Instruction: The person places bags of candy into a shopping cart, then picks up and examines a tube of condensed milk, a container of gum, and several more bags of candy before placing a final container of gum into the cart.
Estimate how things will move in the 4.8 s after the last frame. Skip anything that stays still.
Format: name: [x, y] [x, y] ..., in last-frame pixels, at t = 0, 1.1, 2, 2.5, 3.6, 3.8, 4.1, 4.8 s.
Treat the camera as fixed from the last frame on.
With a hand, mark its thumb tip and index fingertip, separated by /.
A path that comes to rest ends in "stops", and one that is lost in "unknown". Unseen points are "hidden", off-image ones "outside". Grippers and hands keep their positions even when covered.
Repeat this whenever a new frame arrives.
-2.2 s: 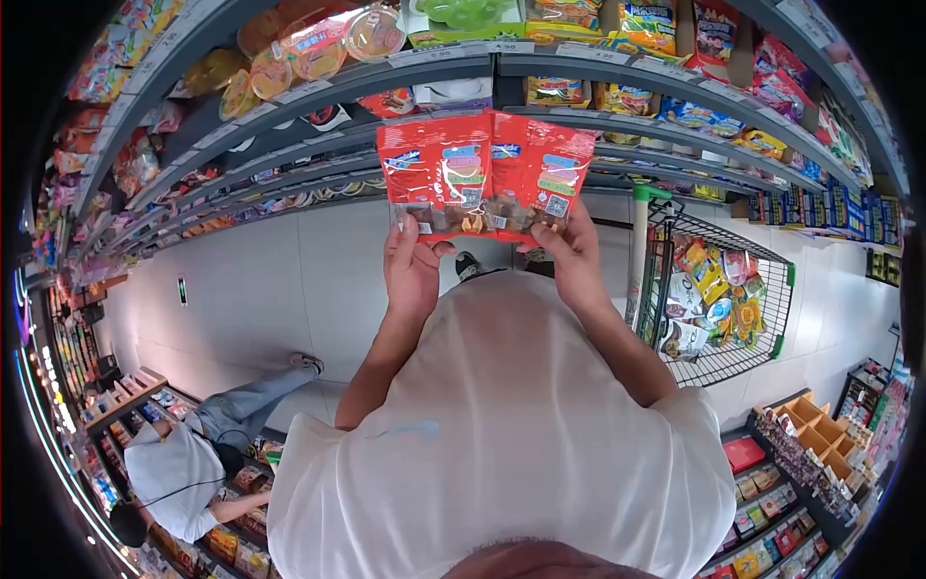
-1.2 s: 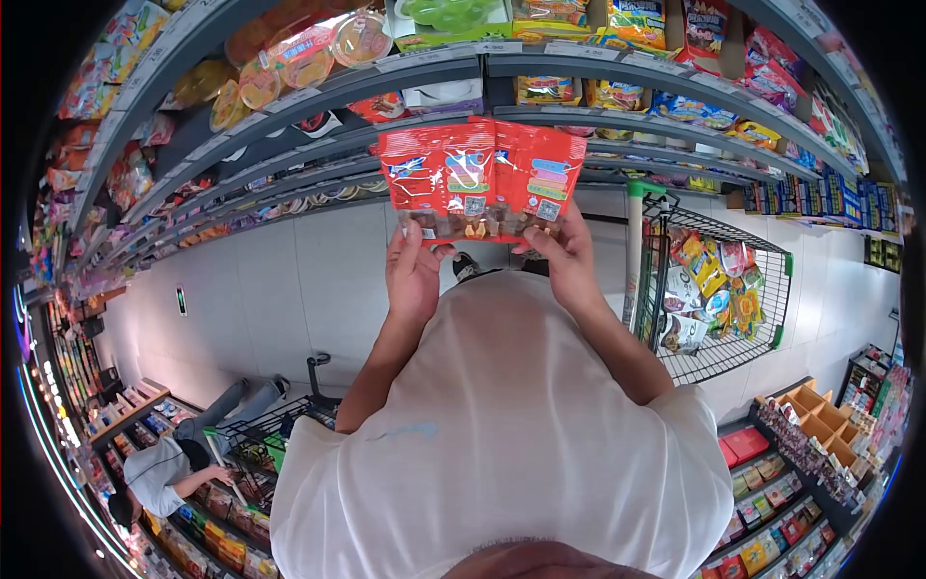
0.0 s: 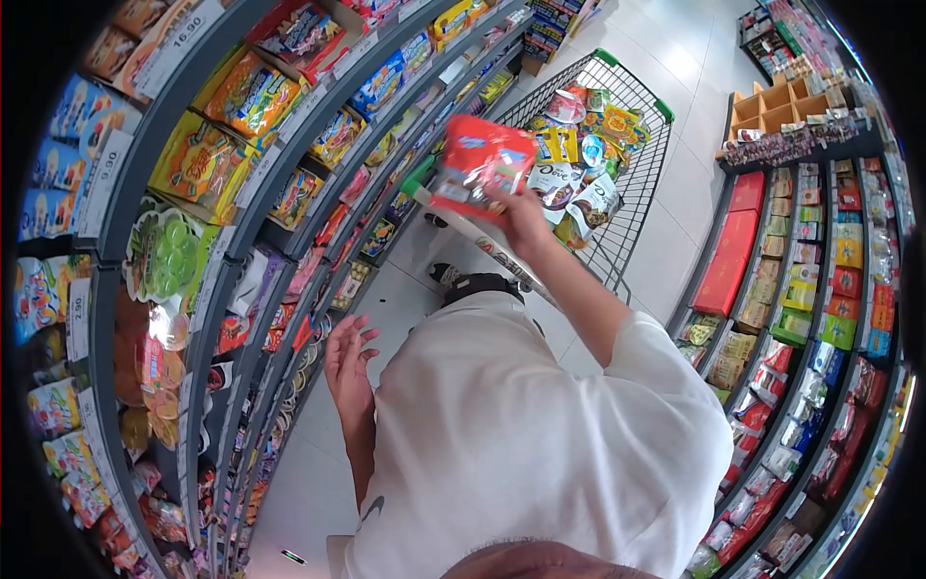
red candy bag: [495, 165] [586, 117] hidden hidden hidden hidden hidden hidden
pink candy bag: outside outside outside outside outside [447, 62] [393, 177] [355, 252]
left hand: [354, 336]/[351, 316] [355, 321]/[356, 306] [353, 316]/[352, 300] [369, 287]/[367, 276] [378, 272]/[377, 259] [378, 269]/[377, 251] [390, 258]/[356, 213] [360, 292]/[352, 278]
right hand: [489, 187]/[491, 173] [464, 162]/[469, 144] [380, 7]/outside outside outside [442, 20]/[438, 14] [389, 137]/[382, 131] [367, 260]/[366, 229]

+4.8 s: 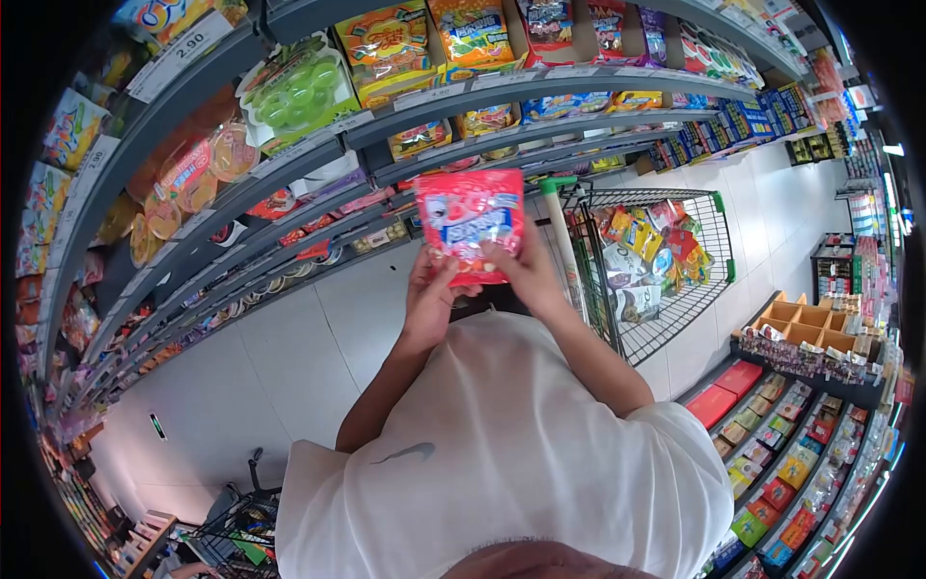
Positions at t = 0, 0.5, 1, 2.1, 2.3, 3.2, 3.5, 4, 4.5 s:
pink candy bag: [470, 227] [449, 209] [517, 202] [497, 202] [492, 207] [515, 223] [512, 219] [506, 214] [466, 235]
pink candy bag: hidden hidden hidden [643, 193] [684, 201] [689, 204] [668, 202] [629, 194] [624, 203]
left hand: [455, 264]/[453, 246] [451, 246]/[428, 232] [490, 219]/[484, 216] [473, 218]/[472, 207] [477, 221]/[484, 204] [501, 231]/[509, 214] [505, 233]/[515, 219] [501, 231]/[513, 213] [503, 233]/[509, 252]
right hand: [485, 243]/[497, 217] [486, 241]/[499, 215] [556, 235]/[562, 217] [651, 212]/[631, 192] [669, 214]/[656, 200] [670, 210]/[647, 193] [659, 214]/[638, 198] [648, 221]/[619, 203] [629, 235]/[616, 214]

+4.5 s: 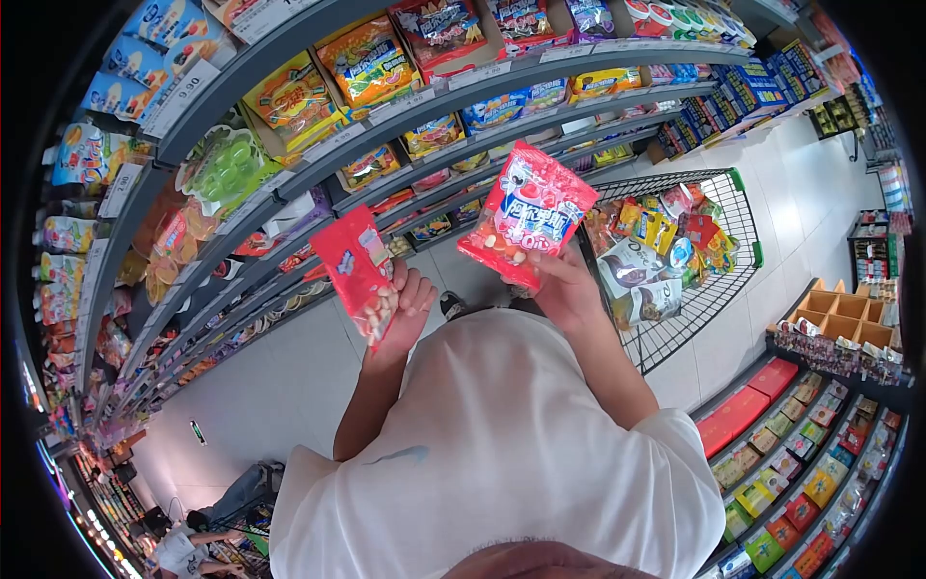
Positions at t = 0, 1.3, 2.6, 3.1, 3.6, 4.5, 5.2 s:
pink candy bag: [357, 275] [485, 204] [657, 209] [653, 200] [646, 194] [617, 189] [613, 190]
pink candy bag: [530, 216] [512, 233] [645, 255] [643, 245] [637, 243] [615, 242] [612, 242]
red cola candy bag: [518, 19] [518, 19] [526, 14] [545, 19] [536, 21] [443, 30] [447, 27]
left hand: [387, 270]/[398, 288] [446, 222]/[466, 216] [525, 24]/outside [539, 43]/[549, 32] [522, 33]/[532, 25] [428, 28]/[391, 3] [504, 65]/[477, 67]
right hand: [535, 254]/[525, 229] [546, 257]/[526, 233] [650, 267]/[652, 253] [646, 262]/[650, 248] [642, 258]/[646, 243] [620, 255]/[623, 240] unknown

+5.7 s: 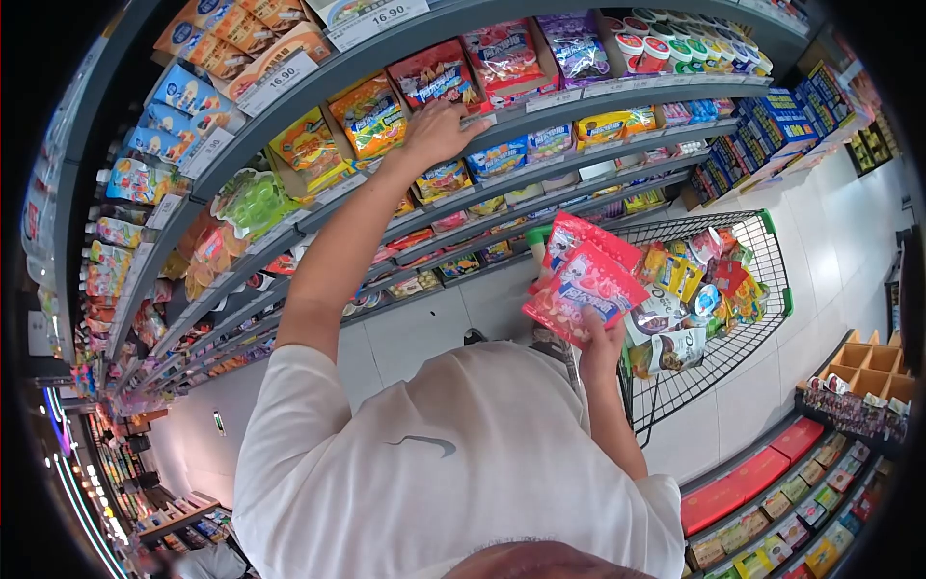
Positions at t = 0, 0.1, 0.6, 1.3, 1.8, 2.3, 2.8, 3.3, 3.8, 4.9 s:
pink candy bag: [590, 242] [589, 241] [577, 239] [470, 236] [439, 243] [437, 256] [445, 268] [437, 271] [464, 254] [519, 257]
pink candy bag: [586, 294] [585, 294] [569, 290] [518, 275] [525, 275] [537, 277] [527, 275] [499, 277] [450, 296] [537, 302]
left hand: [488, 124]/[463, 114] [486, 124]/[461, 116] [472, 154]/[466, 137] [476, 271]/[480, 263] [435, 260]/[449, 257] [418, 259]/[437, 260] [423, 268]/[445, 269] [413, 270]/[439, 269] [443, 288]/[462, 293] [482, 311]/[476, 270]
right hand: [588, 310]/[596, 294] [588, 309]/[596, 293] [580, 306]/[587, 291] [545, 290]/[552, 274] [564, 289]/[566, 276] [564, 295]/[569, 280] [551, 297]/[551, 279] [544, 299]/[545, 280] [497, 307]/[500, 281] [529, 307]/[533, 286]

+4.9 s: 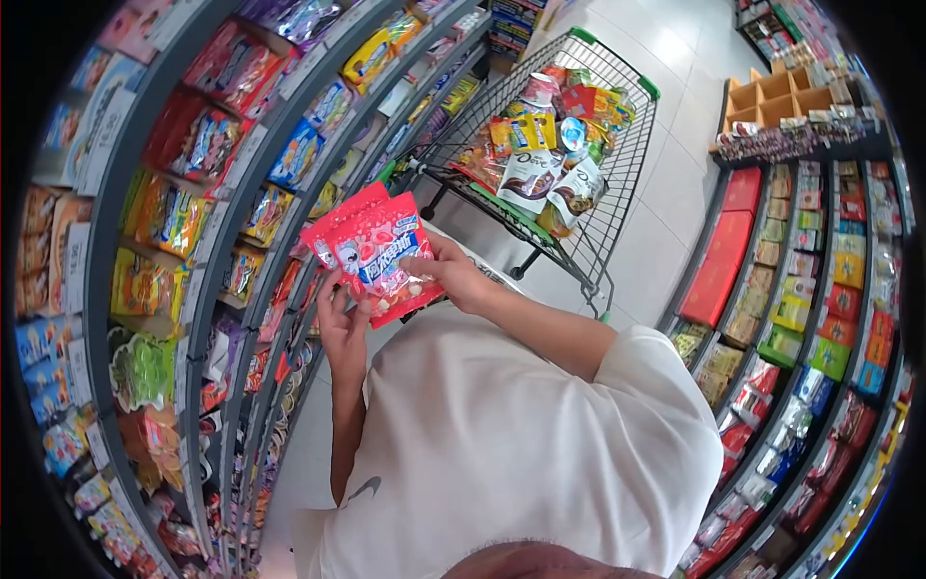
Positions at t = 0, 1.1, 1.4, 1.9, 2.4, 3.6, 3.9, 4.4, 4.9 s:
pink candy bag: [344, 232] [595, 132] [595, 132] [595, 132] [595, 132] hidden hidden hidden hidden
pink candy bag: [382, 259] [594, 133] stops
shopping cart with green trim: [543, 156] [543, 156] [543, 156] [549, 148] [557, 139] [569, 119] [564, 119] [559, 125] [553, 130]
left hand: [368, 298]/[336, 269] [383, 285]/[380, 265] [392, 283]/[387, 261] [401, 272]/[396, 251] [425, 251]/[418, 229] [106, 282]/[103, 269] [47, 364]/[39, 358] unknown
right hand: [403, 262]/[394, 241] [530, 185]/[532, 182] [462, 234]/[463, 212] [437, 240]/[440, 207] [439, 230]/[444, 202] [455, 203]/[461, 185] [452, 201]/[461, 185] [446, 200]/[458, 184] [444, 201]/[453, 181]

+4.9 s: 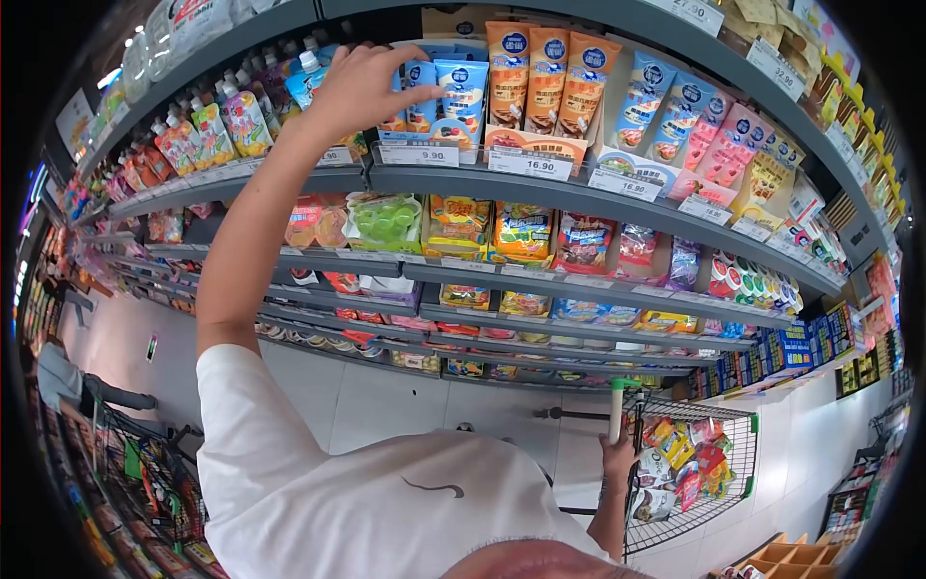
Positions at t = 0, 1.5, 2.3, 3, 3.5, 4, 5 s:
blue condensed milk tube: [420, 91] [528, 307] [528, 321] [553, 341] [605, 364] [676, 459] hidden
shopping cart with green trim: [681, 466] [672, 468] [672, 468] [672, 468] [672, 468] [672, 468] [700, 475]
left hand: [434, 95]/[419, 63] [502, 263]/[533, 226] [508, 278]/[540, 243] [557, 313]/[568, 273] [607, 337]/[628, 310] [580, 436]/[591, 426] [704, 205]/[712, 183]
right hand: [601, 434]/[614, 431] [525, 388]/[542, 343] [536, 391]/[527, 355] [571, 400]/[526, 372] [599, 428]/[604, 396] [664, 469]/[657, 464] [602, 445]/[603, 440]

